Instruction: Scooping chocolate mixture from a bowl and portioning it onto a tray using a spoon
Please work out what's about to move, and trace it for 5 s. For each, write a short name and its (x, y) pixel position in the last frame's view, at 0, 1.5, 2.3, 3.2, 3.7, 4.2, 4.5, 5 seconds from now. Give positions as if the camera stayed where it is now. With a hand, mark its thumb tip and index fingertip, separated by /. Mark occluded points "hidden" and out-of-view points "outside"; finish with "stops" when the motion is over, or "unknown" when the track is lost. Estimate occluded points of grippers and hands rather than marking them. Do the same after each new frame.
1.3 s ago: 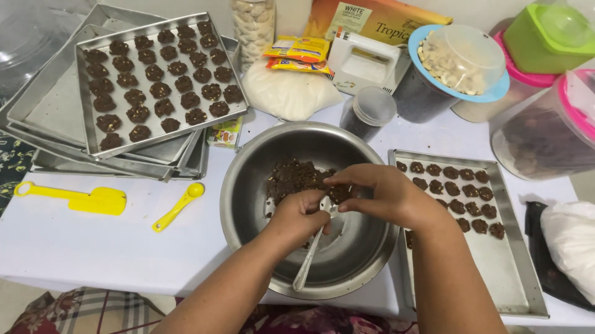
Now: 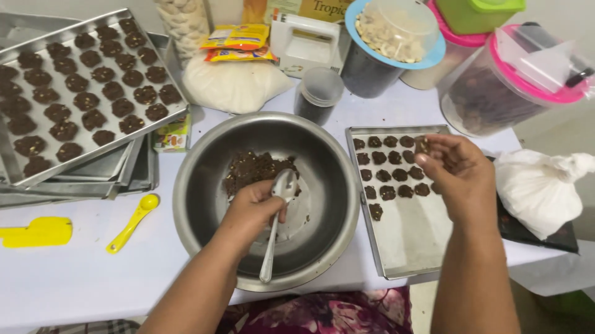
metal spoon: (275, 223) (290, 201) hidden hidden hidden hidden hidden hidden
chocolate dough portion: (422, 147) (385, 215) stops
left hand: (280, 206)/(285, 209) (278, 184)/(274, 166) (259, 194)/(231, 167) (255, 201)/(232, 168) (255, 202)/(232, 168) stops
right hand: (418, 160)/(429, 139) (329, 201)/(326, 179) (278, 170)/(252, 153) (282, 175)/(274, 180) (280, 178)/(259, 173) (277, 176)/(265, 173) (268, 160)/(256, 159) (271, 159)/(256, 154)

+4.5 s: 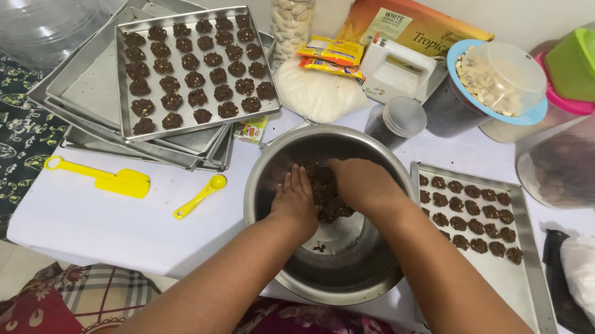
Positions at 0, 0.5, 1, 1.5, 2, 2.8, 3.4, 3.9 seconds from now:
metal spoon: hidden hidden hidden (363, 213) (357, 223) (356, 221) (354, 229) (356, 228)
chocolate dough portion: hidden hidden hidden (341, 162) (341, 174) stops
left hand: (318, 208)/(301, 171) (319, 208)/(302, 172) (319, 210)/(302, 172) (345, 179)/(335, 164) (349, 197)/(352, 183) (349, 201)/(356, 179) (352, 191)/(352, 184) (345, 182)/(349, 182)
right hand: (347, 175)/(332, 169) (349, 173)/(333, 164) (365, 185)/(348, 179) (356, 195)/(350, 160) (344, 189)/(357, 182) (370, 180)/(368, 173) (352, 189)/(355, 182) (362, 184)/(364, 178)

